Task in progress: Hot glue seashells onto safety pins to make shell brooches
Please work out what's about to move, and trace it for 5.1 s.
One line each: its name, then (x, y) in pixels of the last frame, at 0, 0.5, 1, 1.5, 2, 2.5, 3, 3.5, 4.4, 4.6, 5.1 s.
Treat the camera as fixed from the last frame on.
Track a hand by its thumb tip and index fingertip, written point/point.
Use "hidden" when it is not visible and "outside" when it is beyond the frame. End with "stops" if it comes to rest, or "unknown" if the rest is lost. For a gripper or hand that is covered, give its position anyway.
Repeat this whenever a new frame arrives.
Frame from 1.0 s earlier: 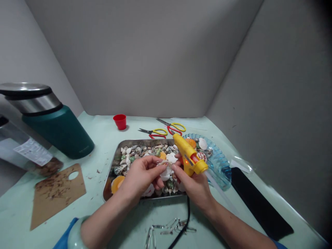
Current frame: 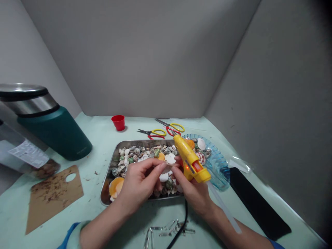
left hand: (165, 166)/(168, 169) (164, 161)/(161, 173) (168, 164)/(165, 165) (164, 161)/(163, 167) (164, 162)/(162, 168) (169, 167)/(164, 166) (166, 164)/(160, 161) (165, 165)/(163, 165) (168, 167)/(164, 159) (168, 167)/(164, 167) (164, 167)/(166, 166)

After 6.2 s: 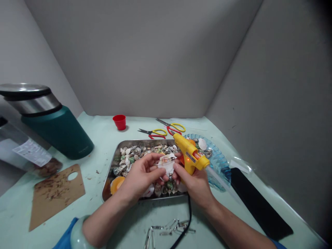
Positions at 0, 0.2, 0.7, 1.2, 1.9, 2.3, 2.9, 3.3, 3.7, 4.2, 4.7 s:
yellow hot glue gun: (190, 153) (189, 153) (188, 154) (191, 153) (190, 152) (181, 156) (187, 152) (183, 153) (187, 153) (188, 152) (191, 153)
pink seashell brooch with green bead and safety pin: (167, 164) (166, 163) (166, 163) (165, 161) (164, 166) (161, 179) (165, 166) (165, 172) (167, 166) (166, 167) (158, 161)
left hand: (169, 169)/(165, 159) (166, 164)/(161, 161) (166, 162)/(160, 162) (162, 163)/(158, 160) (159, 161)/(159, 159) (163, 169)/(163, 171) (165, 162)/(162, 167) (165, 168)/(161, 173) (166, 165)/(164, 169) (166, 164)/(166, 166) (158, 158)/(156, 161)
right hand: (173, 162)/(175, 157) (173, 163)/(175, 158) (173, 163)/(173, 159) (174, 163)/(175, 156) (174, 162)/(175, 156) (168, 171)/(167, 168) (172, 163)/(175, 156) (169, 167)/(170, 158) (171, 165)/(173, 157) (171, 164)/(174, 156) (174, 162)/(177, 155)

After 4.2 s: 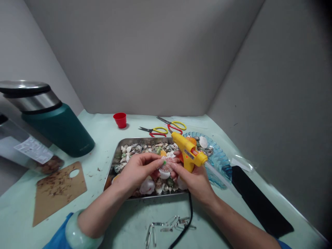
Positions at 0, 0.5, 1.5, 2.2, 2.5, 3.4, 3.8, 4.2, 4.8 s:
yellow hot glue gun: (189, 150) (192, 151) (188, 152) (192, 151) (189, 152) (189, 150) (189, 153) (183, 157) (185, 157)
pink seashell brooch with green bead and safety pin: (167, 165) (159, 159) (160, 169) (159, 167) (162, 169) (157, 175) (157, 186) (161, 180) (161, 175)
left hand: (167, 162)/(166, 164) (158, 156)/(157, 159) (161, 172)/(161, 171) (163, 165)/(160, 165) (165, 165)/(160, 167) (156, 179)/(155, 179) (156, 189)/(158, 190) (165, 181)/(160, 180) unknown
right hand: (172, 162)/(175, 154) (174, 160)/(178, 153) (174, 162)/(175, 155) (175, 162)/(178, 155) (174, 162)/(174, 156) (173, 162)/(174, 155) (173, 164)/(175, 158) (172, 172)/(172, 159) (171, 169)/(172, 160)

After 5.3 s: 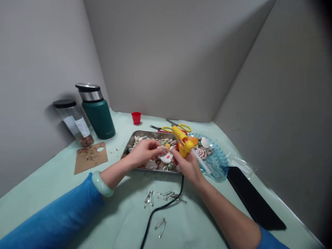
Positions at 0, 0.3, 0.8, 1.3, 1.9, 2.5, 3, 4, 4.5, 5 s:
pink seashell brooch with green bead and safety pin: (163, 151) (164, 149) (166, 154) (167, 156) (167, 156) (167, 158) (166, 156) (163, 151) (162, 148) (166, 151)
left hand: (163, 151)/(161, 152) (165, 149)/(163, 149) (169, 154)/(167, 156) (170, 153)/(165, 157) (170, 154)/(164, 158) (169, 157)/(166, 158) (168, 155)/(164, 157) (162, 147)/(158, 147) (159, 145)/(155, 144) (163, 149)/(160, 149)
right hand: (172, 150)/(173, 146) (173, 149)/(174, 145) (170, 153)/(172, 145) (170, 152)/(172, 145) (170, 152)/(173, 146) (170, 154)/(172, 147) (171, 152)/(173, 146) (176, 149)/(179, 143) (175, 150)/(177, 144) (172, 151)/(175, 145)

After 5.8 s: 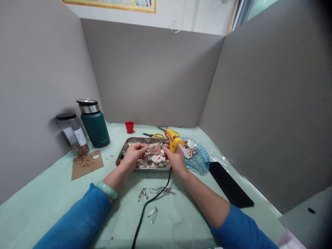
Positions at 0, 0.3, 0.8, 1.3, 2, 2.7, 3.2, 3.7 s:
yellow hot glue gun: (173, 139) (174, 139) (177, 138) (182, 137) (177, 138) (174, 139) (174, 140) (168, 141)
pink seashell brooch with green bead and safety pin: (155, 149) (154, 149) (156, 156) (156, 154) (155, 161) (157, 161) (157, 160) (158, 155)
left hand: (151, 147)/(147, 149) (151, 148)/(147, 151) (153, 153)/(151, 155) (153, 154)/(151, 156) (153, 154)/(151, 156) (155, 162)/(156, 160) (159, 166)/(158, 163) (155, 152)/(154, 159)
right hand: (164, 147)/(166, 142) (164, 146)/(167, 142) (167, 144)/(169, 140) (171, 143)/(174, 140) (167, 145)/(169, 142) (166, 146)/(168, 142) (165, 146)/(167, 143) (162, 149)/(163, 147)

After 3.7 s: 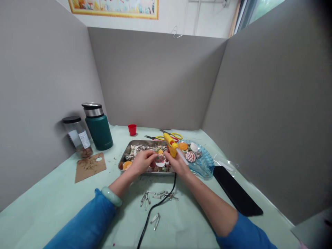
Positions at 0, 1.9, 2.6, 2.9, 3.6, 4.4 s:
left hand: (158, 155)/(157, 163) (160, 154)/(158, 152) (161, 154)/(159, 155) stops

